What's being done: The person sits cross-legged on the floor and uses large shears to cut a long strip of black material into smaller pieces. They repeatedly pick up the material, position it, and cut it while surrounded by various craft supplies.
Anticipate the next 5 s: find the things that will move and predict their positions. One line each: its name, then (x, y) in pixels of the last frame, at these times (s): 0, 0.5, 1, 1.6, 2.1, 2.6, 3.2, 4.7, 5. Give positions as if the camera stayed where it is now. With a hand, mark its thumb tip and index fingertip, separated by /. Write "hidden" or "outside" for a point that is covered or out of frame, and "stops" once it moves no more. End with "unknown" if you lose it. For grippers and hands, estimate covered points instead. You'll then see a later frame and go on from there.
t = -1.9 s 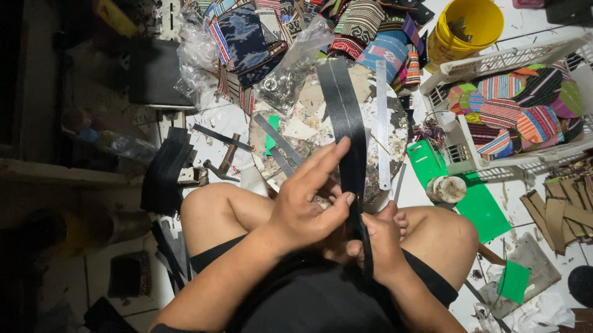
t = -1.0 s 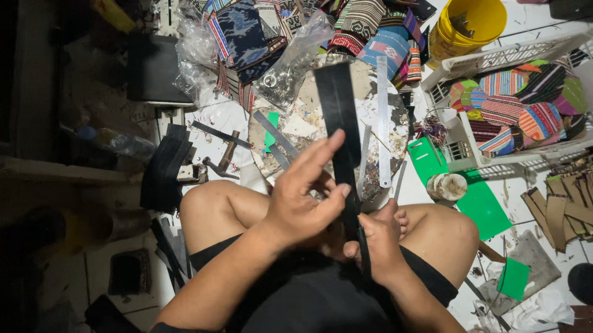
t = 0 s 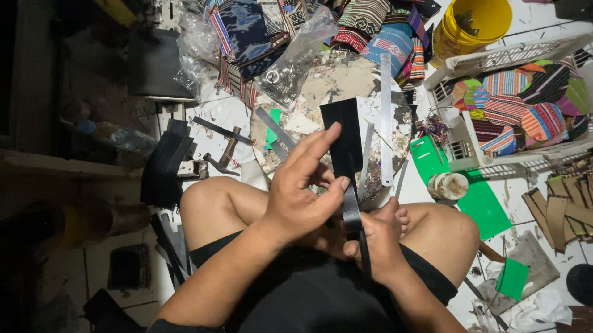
large black shears: (363, 239) (365, 239) (365, 235) (366, 237) (365, 227) (378, 248) (386, 245) (397, 243) (394, 242)
long black strip: (346, 166) (347, 172) (348, 177) (356, 190) (332, 197) (297, 152) (297, 152) (291, 138) (246, 124)
left hand: (343, 180)/(334, 131) (346, 181)/(339, 133) (347, 177)/(340, 135) (363, 195)/(361, 154) (334, 191)/(320, 151) (246, 147)/(232, 127) (367, 232)/(375, 217) (283, 158)/(286, 146) (242, 153)/(243, 130)
right hand: (339, 242)/(343, 223) (340, 238)/(344, 233) (347, 227)/(365, 217) (351, 221)/(376, 208) (352, 246)/(347, 235) (374, 269)/(361, 266) (379, 269)/(362, 281) (407, 266)/(389, 266) (401, 256)/(365, 259)

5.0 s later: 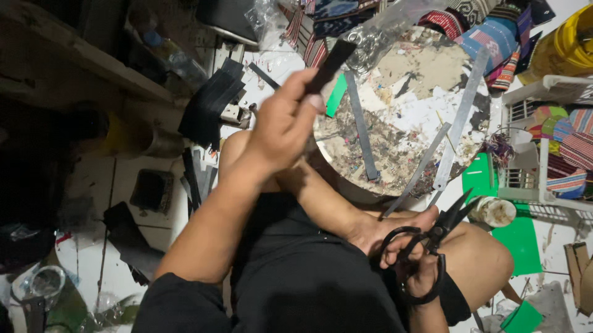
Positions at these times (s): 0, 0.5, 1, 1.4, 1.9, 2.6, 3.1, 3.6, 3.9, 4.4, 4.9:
large black shears: (429, 242) (437, 246) (434, 231) (418, 215) (380, 206) (399, 211) (381, 211) (414, 216) (409, 215) (407, 217) (406, 219)
long black strip: (326, 72) (359, 86) (337, 90) (94, 153) (211, 212) (211, 212) hidden hidden hidden hidden hidden
narrow dark grey strip: (360, 128) (360, 128) (325, 104) (86, 161) (212, 217) (212, 217) hidden hidden hidden hidden hidden
wide black sheet with ruled lines: (211, 102) (211, 102) (211, 102) (211, 102) (211, 102) (207, 94) (359, 48) (462, 104) (460, 109) (456, 108) (467, 118)
left hand: (318, 100)/(326, 76) (367, 106)/(349, 97) (334, 114)/(332, 106) (112, 173)/(106, 158) (219, 141)/(202, 131) (195, 105)/(191, 93) (344, 95)/(341, 57) (430, 152)/(457, 97) (431, 152)/(457, 91) (424, 153)/(450, 88) (429, 168)/(459, 103)
right hand: (434, 258)/(390, 250) (429, 258)/(396, 253) (424, 239)/(398, 239) (406, 225)/(382, 233) (444, 170)/(406, 199) (380, 223)/(370, 220) (367, 239)/(366, 202) (408, 251)/(388, 220) (391, 240)/(389, 224) (385, 241)/(391, 231) (390, 245)/(392, 234)

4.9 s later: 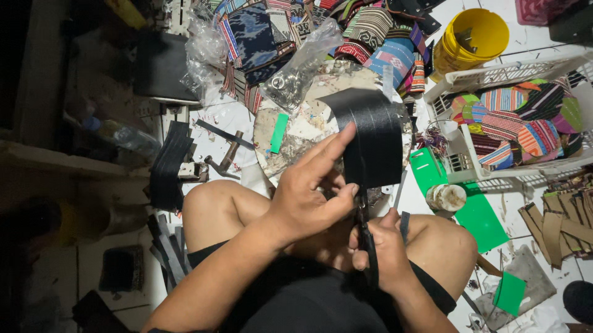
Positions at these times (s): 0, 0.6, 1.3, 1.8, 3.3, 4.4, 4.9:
large black shears: (365, 231) (365, 238) (367, 244) (366, 251) (361, 254) (359, 249) (349, 206)
wide black sheet with ruled lines: (371, 136) (364, 121) (363, 131) (360, 142) (356, 162) (359, 171) (362, 160)
left hand: (350, 186)/(350, 129) (349, 183)/(346, 135) (350, 197)/(350, 145) (344, 185)/(340, 139) (339, 179)/(331, 138) (347, 200)/(345, 157) (334, 192)/(335, 149)
right hand: (358, 260)/(356, 249) (360, 260)/(353, 248) (348, 251)/(357, 253) (353, 264)/(350, 252) (345, 261)/(347, 253) (340, 241)/(337, 240) (326, 219)/(329, 227)

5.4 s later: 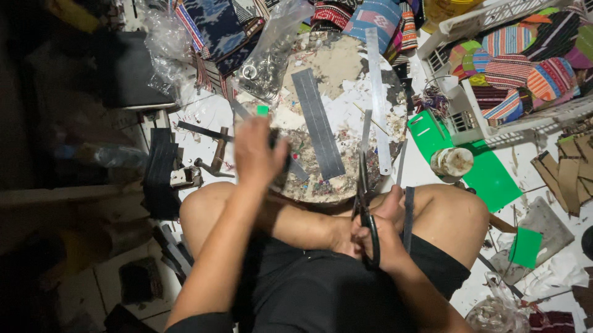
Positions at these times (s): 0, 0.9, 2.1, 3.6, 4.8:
large black shears: (364, 211) (368, 214) (363, 228) (368, 247) (366, 249)
wide black sheet with ruled lines: (318, 124) (321, 110) (335, 131) (339, 133) (342, 152)
narrow dark grey strip: (273, 141) (252, 151) stops
left hand: (290, 146)/(275, 117) (309, 149)/(307, 137) (331, 185)/(321, 139) (337, 200)/(327, 148) (331, 192)/(320, 148)
right hand: (357, 229)/(351, 236) (400, 186)/(403, 191) (358, 246)/(351, 240) (355, 260)/(355, 246) (348, 260)/(350, 243)

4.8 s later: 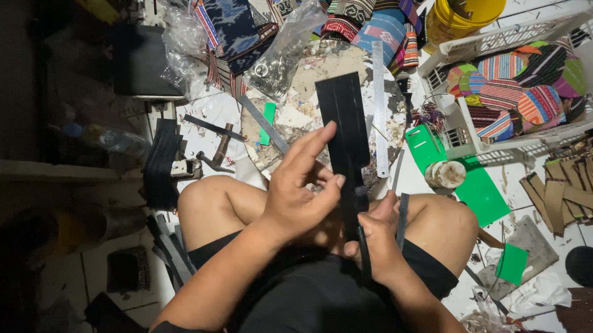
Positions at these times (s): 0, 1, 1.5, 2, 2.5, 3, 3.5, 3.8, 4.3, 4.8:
large black shears: (363, 240) (363, 242) (363, 242) (363, 241) (362, 236) (344, 216) (361, 217) (371, 217) (357, 221) (358, 223)
wide black sheet with ruled lines: (347, 143) (350, 156) (351, 161) (356, 171) (353, 181) (342, 153) (335, 143) (338, 142) (333, 112) (334, 116)
left hand: (337, 176)/(330, 131) (341, 176)/(333, 133) (339, 178)/(333, 137) (345, 191)/(343, 149) (346, 198)/(345, 154) (285, 137)/(272, 112) (355, 195)/(359, 185) (342, 164)/(350, 153) (337, 163)/(333, 126) (338, 171)/(332, 126)
right hand: (345, 247)/(347, 236) (347, 243)/(342, 233) (345, 241)/(347, 234) (348, 234)/(353, 237) (343, 229)/(362, 222) (332, 232)/(336, 240) (370, 220)/(365, 226) (364, 234)/(355, 240) (349, 244)/(345, 233) (348, 247)/(345, 235)

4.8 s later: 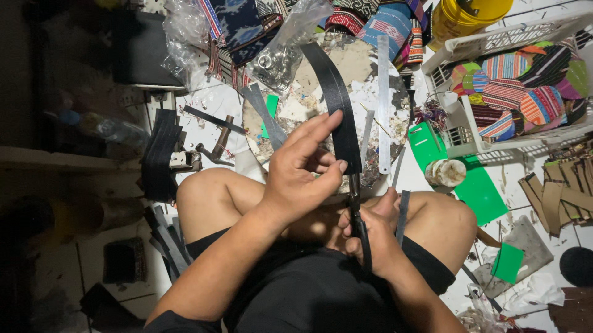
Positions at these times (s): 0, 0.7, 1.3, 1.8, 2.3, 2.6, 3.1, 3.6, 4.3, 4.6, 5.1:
large black shears: (358, 217) (359, 217) (362, 220) (362, 231) (363, 233) (363, 233) (362, 236) (364, 236) (364, 236) (365, 234) (370, 229)
wide black sheet with ruled lines: (338, 106) (347, 122) (351, 131) (347, 127) (350, 128) (352, 138) (349, 157) (355, 164) (356, 180) (359, 181) (366, 189)
left hand: (341, 164)/(335, 117) (345, 173)/(343, 127) (352, 179)/(345, 128) (346, 178)/(342, 128) (350, 188)/(349, 139) (353, 189)/(351, 139) (344, 175)/(338, 126) (349, 184)/(347, 136) (349, 176)/(345, 133) (352, 180)/(350, 137) (360, 191)/(363, 149)
right hand: (346, 241)/(344, 229) (345, 231)/(351, 234) (354, 238)/(352, 234) (352, 244)/(347, 230) (354, 244)/(340, 211) (344, 233)/(336, 208) (352, 247)/(343, 231) (351, 241)/(348, 231) (347, 240)/(345, 233) (354, 244)/(336, 209) (357, 238)/(340, 198)

